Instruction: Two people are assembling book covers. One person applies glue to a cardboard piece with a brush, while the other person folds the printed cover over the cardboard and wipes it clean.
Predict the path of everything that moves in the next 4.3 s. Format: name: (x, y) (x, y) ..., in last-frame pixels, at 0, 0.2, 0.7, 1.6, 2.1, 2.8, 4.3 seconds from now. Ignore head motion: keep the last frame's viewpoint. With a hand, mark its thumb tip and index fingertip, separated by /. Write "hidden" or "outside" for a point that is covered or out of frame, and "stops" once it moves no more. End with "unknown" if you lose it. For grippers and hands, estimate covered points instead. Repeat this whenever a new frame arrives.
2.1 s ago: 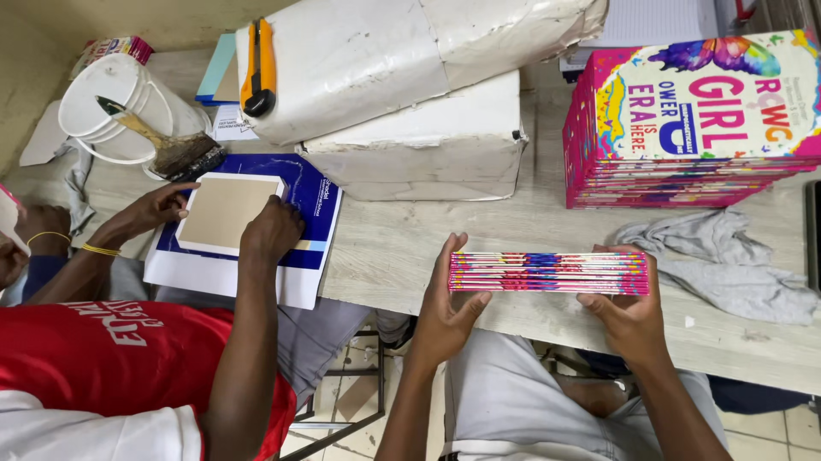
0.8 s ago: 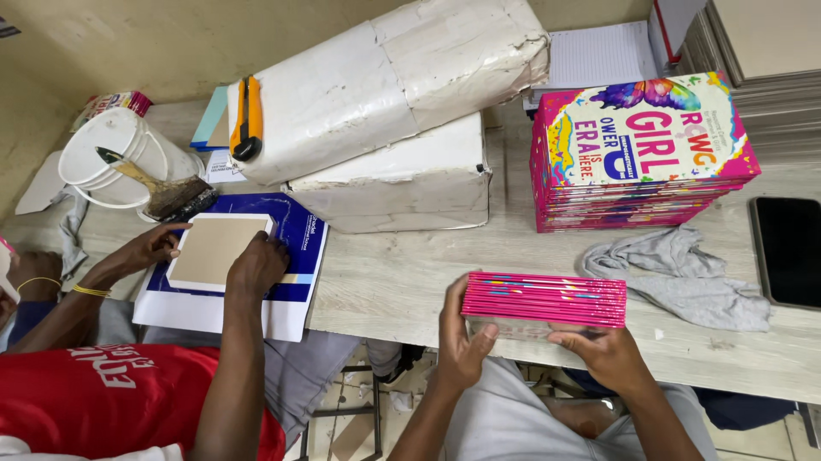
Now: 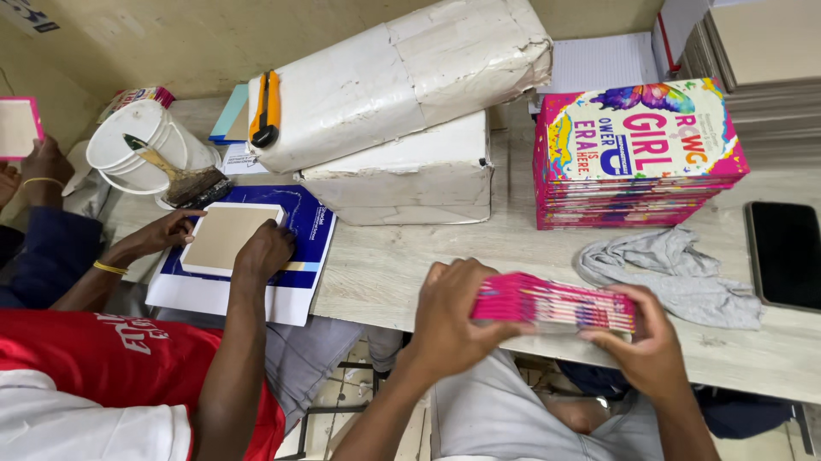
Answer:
thin bundle of pink book covers: (554, 305) (538, 299) (523, 355) (479, 338) (472, 351) stops
thick bundle of pink book covers: (638, 137) (638, 137) (638, 137) (638, 137) (631, 190) (642, 224) (653, 380)
grey wiping cloth: (667, 275) (667, 275) (667, 275) (705, 374) (713, 387) stops
left hand: (536, 339)/(501, 300) (480, 316)/(468, 292) (465, 385)/(459, 364) (438, 316)/(411, 304) (575, 277)/(563, 263) (567, 301)/(555, 303) outside/(579, 345)
right hand: (585, 340)/(610, 296) (569, 342)/(559, 328) (562, 395)/(554, 385) (609, 339)/(632, 340) (712, 276)/(696, 269) (731, 320)/(727, 309) outside/(763, 429)

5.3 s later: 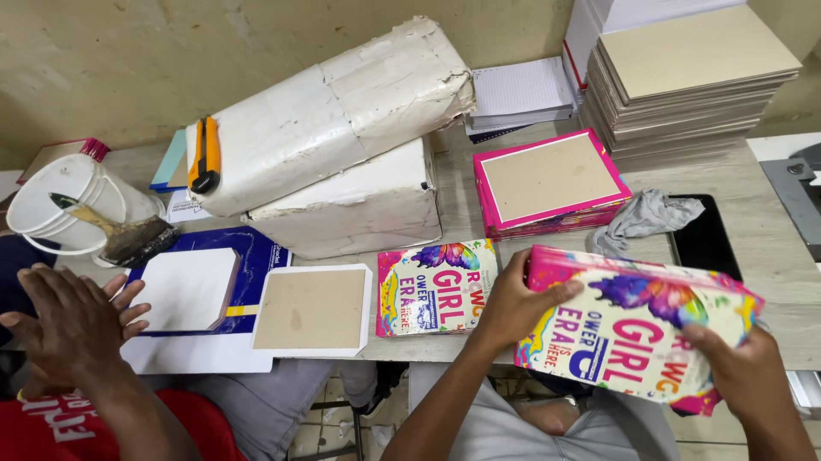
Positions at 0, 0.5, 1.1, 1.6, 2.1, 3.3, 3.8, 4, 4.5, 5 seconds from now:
thin bundle of pink book covers: (435, 288) (435, 288) (435, 288) (435, 288) (435, 288) (526, 377) (539, 296) (532, 280) (534, 293) (582, 128)
thick bundle of pink book covers: (635, 327) (551, 157) (562, 161) (558, 155) (558, 155) (563, 147) (563, 147) (563, 147) (563, 147) hidden
left hand: (579, 292)/(553, 267) (511, 168)/(494, 156) (525, 236)/(478, 195) (511, 228)/(478, 198) (490, 239)/(483, 234) (461, 380)/(454, 384) (476, 323)/(462, 288) (489, 314)/(452, 270) (481, 316)/(457, 277) (497, 180)/(478, 149)
right hand: (690, 335)/(692, 344) (591, 120)/(615, 171) (588, 227)/(615, 198) (585, 219)/(616, 208) (589, 229)/(614, 205) (596, 393)/(586, 391) (574, 315)/(574, 287) (563, 321)/(566, 303) (572, 322)/(587, 269) (674, 159)/(674, 129)

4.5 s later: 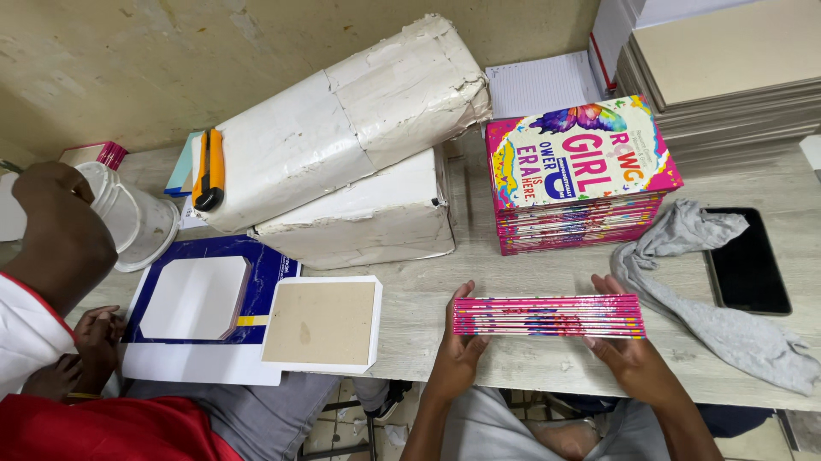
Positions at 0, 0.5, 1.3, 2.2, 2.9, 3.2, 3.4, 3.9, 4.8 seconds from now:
thin bundle of pink book covers: (548, 316) (605, 149) (590, 147) hidden hidden hidden hidden hidden hidden
tall stack of pink book covers: (575, 230) (575, 230) (575, 230) (602, 176) (586, 161) (571, 140) (572, 127) (573, 122) (558, 113)
left hand: (490, 338)/(467, 293) (509, 201)/(489, 163) (529, 194)/(509, 159) (443, 105)/(459, 111) (476, 194)/(469, 187) (518, 231)/(484, 214) (523, 225)/(484, 200) (550, 184)/(469, 164) (530, 107)/(496, 86)
right hand: (588, 343)/(607, 286) (709, 181)/(710, 145) (665, 195)/(686, 172) (558, 254)/(657, 243) (540, 251)/(637, 223) (529, 225)/(621, 195) (528, 208)/(616, 177) (544, 209)/(620, 174) (609, 263)/(615, 247)

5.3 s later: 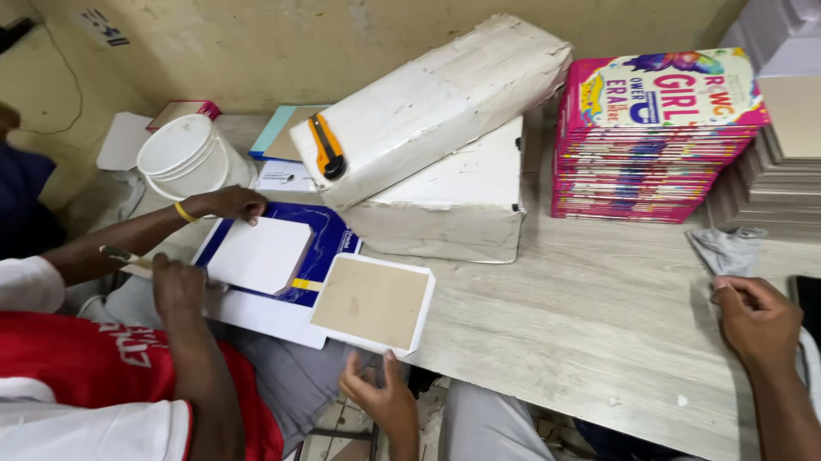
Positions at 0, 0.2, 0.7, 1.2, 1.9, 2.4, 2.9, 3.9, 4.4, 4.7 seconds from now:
grey wiping cloth: (731, 254) (731, 254) (731, 254) (731, 254) (731, 254) (731, 254) (731, 254) (632, 261) (629, 254) (657, 281)
cardboard panel with printed cover sheet: (372, 302) (372, 301) (373, 305) (377, 322) (548, 379) (571, 387) (580, 346) (572, 368) stops
left hand: (388, 363)/(357, 361) (371, 329)/(363, 353) (380, 344)/(365, 351) (383, 364)/(377, 365) (540, 443)/(535, 427) (559, 344)/(571, 307) (550, 300)/(550, 288) (589, 361)/(587, 339) (583, 356)/(571, 332) (586, 359)/(581, 320)
right hand: (724, 291)/(719, 286) (718, 290)/(715, 289) (720, 295)/(718, 293) (736, 278)/(729, 277) (588, 371)/(580, 360) (606, 371)/(596, 348) (623, 340)/(632, 315) (609, 340)/(606, 339) (597, 332)/(596, 340) (660, 366)/(663, 377)

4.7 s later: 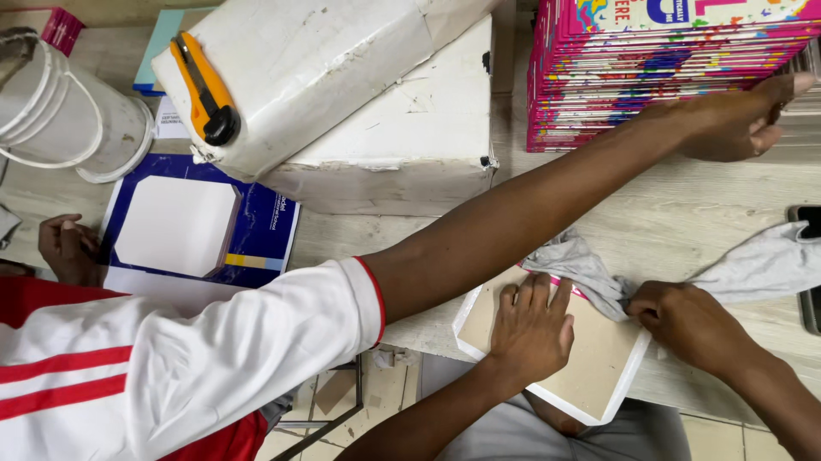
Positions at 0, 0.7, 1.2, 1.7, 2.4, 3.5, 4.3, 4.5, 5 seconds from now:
grey wiping cloth: (680, 279) (669, 265) (712, 281) (767, 281) (755, 294) (755, 294) (653, 276) (677, 273) (636, 275)
cardboard panel with printed cover sheet: (554, 343) (553, 343) (555, 349) (550, 344) (539, 375) (570, 336) stops
left hand: (570, 329)/(565, 287) (566, 327)/(528, 289) (555, 321)/(521, 332) (527, 394)/(527, 431) (500, 364)/(507, 352) (580, 331)/(595, 287) (588, 331)/(585, 280) (589, 333)/(581, 293) (591, 327)/(556, 268)
right hand: (644, 321)/(646, 333) (575, 279)/(581, 285) (623, 315)/(624, 318) (792, 301)/(795, 288) (572, 359)/(570, 324) (616, 354)/(624, 325) (654, 319)/(650, 328) (609, 297)/(606, 308) (681, 326)/(667, 341)

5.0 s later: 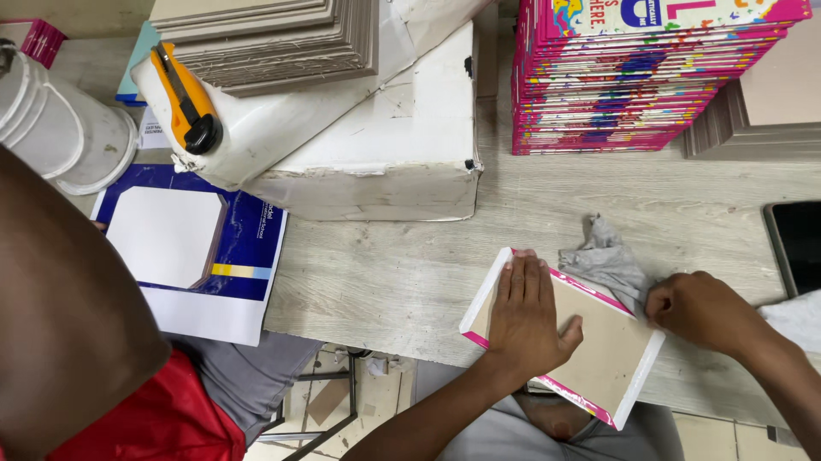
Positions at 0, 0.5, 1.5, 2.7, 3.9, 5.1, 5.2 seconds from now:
grey wiping cloth: (622, 271) (647, 272) (787, 344) stops
cardboard panel with printed cover sheet: (562, 338) (562, 336) (563, 339) (648, 459) (597, 430) outside outside
left hand: (580, 325)/(544, 267) (573, 320)/(547, 292) (554, 371)/(571, 396) (556, 384)/(560, 394) (508, 384)/(569, 367) (576, 405)/(570, 402) (573, 395)/(569, 403)
right hand: (668, 321)/(655, 336) (542, 258)/(536, 268) (600, 276)/(595, 280) (567, 387)/(578, 407) (631, 370)/(625, 394) (593, 410)/(588, 406) (595, 413)/(579, 398)

